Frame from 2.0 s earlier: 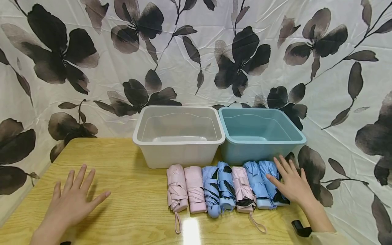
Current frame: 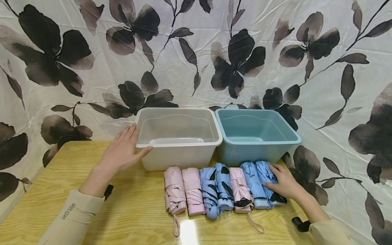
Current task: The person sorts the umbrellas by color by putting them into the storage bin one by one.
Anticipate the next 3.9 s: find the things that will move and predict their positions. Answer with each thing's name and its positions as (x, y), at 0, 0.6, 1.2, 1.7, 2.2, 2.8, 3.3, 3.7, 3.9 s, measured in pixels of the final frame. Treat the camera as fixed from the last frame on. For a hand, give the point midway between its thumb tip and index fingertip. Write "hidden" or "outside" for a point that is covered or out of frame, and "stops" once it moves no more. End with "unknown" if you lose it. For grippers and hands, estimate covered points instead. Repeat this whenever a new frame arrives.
loosely folded blue umbrella: (269, 182) (270, 182) (275, 180) (282, 172) (277, 145) (253, 115) (236, 121) (230, 126) (230, 129)
right hand: (259, 172) (263, 172) (271, 170) (279, 162) (276, 136) (250, 106) (231, 114) (225, 121) (222, 125)

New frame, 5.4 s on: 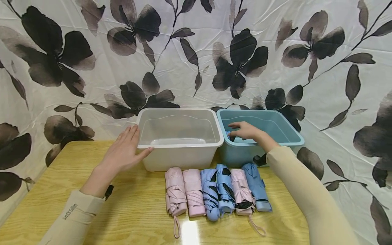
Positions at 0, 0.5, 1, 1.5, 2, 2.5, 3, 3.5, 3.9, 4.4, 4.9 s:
plain blue folded umbrella: (257, 187) (257, 187) (257, 187) (257, 187) (257, 187) (257, 187) (259, 187) (262, 185) (265, 177) (268, 160) (269, 137)
right hand: (223, 129) (237, 128) (256, 144) (250, 168) (245, 172) (245, 172) (250, 172) (255, 172) (261, 165) (266, 150) (267, 125)

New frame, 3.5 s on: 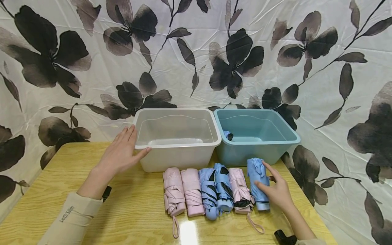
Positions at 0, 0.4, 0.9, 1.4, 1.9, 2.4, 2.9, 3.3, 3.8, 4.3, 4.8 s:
plain blue folded umbrella: (259, 184) (262, 176) (265, 159) (265, 135) (258, 118) (247, 122) (237, 131) (235, 133) stops
right hand: (253, 170) (258, 164) (263, 149) (264, 124) (257, 106) (243, 112) (231, 126) (230, 130) (230, 132) (229, 130) (231, 124)

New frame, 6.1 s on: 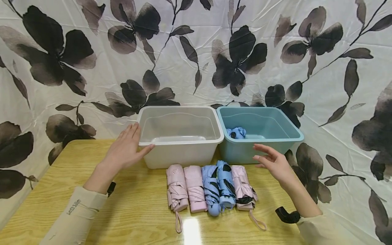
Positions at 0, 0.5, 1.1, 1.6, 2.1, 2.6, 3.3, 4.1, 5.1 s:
pink umbrella with black lining: (243, 188) (243, 188) (242, 187) (244, 187) (246, 185) (247, 181) (245, 166) (230, 128) (189, 108)
right hand: (248, 151) (237, 169) (231, 173) (234, 173) (239, 171) (242, 168) (243, 153) (230, 116) (186, 99)

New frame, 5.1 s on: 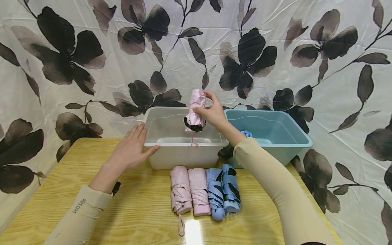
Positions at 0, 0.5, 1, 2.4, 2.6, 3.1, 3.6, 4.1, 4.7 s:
pink umbrella with black lining: (196, 110) (185, 124) (181, 130) (181, 138) (188, 139) stops
right hand: (193, 100) (180, 115) (175, 125) (173, 137) (173, 137) (174, 132) (184, 129) (209, 137) (230, 161)

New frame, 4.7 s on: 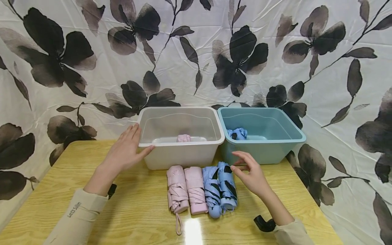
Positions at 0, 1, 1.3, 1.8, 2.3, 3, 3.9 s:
blue umbrella with black patches: (227, 186) (227, 186) (227, 186) (229, 187) (229, 186) (235, 180) (257, 143)
right hand: (225, 159) (216, 172) (216, 172) (218, 172) (221, 172) (230, 166) (255, 131)

